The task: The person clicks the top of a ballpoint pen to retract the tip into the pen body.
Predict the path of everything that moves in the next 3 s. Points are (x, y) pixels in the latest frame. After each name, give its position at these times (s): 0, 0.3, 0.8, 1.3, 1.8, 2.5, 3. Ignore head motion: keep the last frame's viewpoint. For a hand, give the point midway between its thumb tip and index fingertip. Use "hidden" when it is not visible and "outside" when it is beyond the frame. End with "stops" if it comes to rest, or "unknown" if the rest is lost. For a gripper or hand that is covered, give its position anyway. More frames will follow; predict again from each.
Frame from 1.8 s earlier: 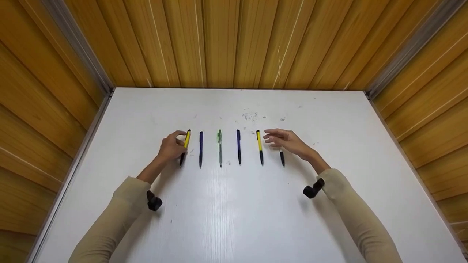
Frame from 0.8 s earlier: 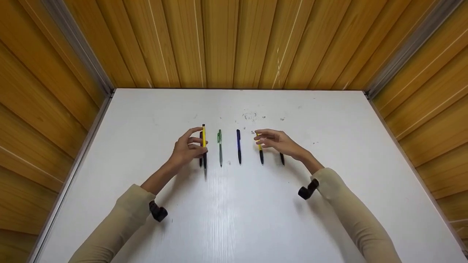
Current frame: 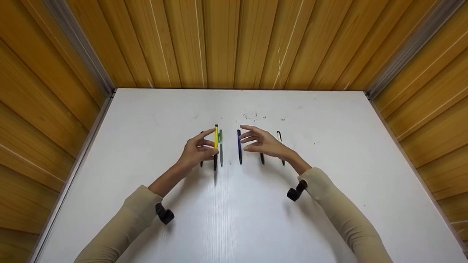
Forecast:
yellow and black ballpoint pen: (216, 148) (218, 148) (224, 150) (225, 150) stops
left hand: (221, 143) (223, 143) (228, 145) (229, 146) stops
right hand: (246, 140) (241, 140) (235, 141) (233, 143) (231, 147) stops

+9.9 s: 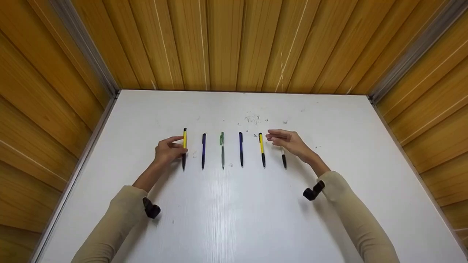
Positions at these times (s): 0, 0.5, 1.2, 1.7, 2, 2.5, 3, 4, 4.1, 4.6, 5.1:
dark blue ballpoint pen: (203, 151) (203, 151) (203, 151) (203, 151) (205, 151) (204, 151) (203, 151) (215, 148) (218, 148) (225, 152) (229, 153)
left hand: (189, 146) (186, 148) (186, 145) (205, 142) (209, 147) (211, 147) (208, 147) (220, 144) (223, 145) (231, 147) (234, 147)
right hand: (274, 138) (273, 140) (274, 140) (274, 142) (275, 143) (274, 143) (274, 143) (261, 142) (256, 142) (238, 148) (234, 151)

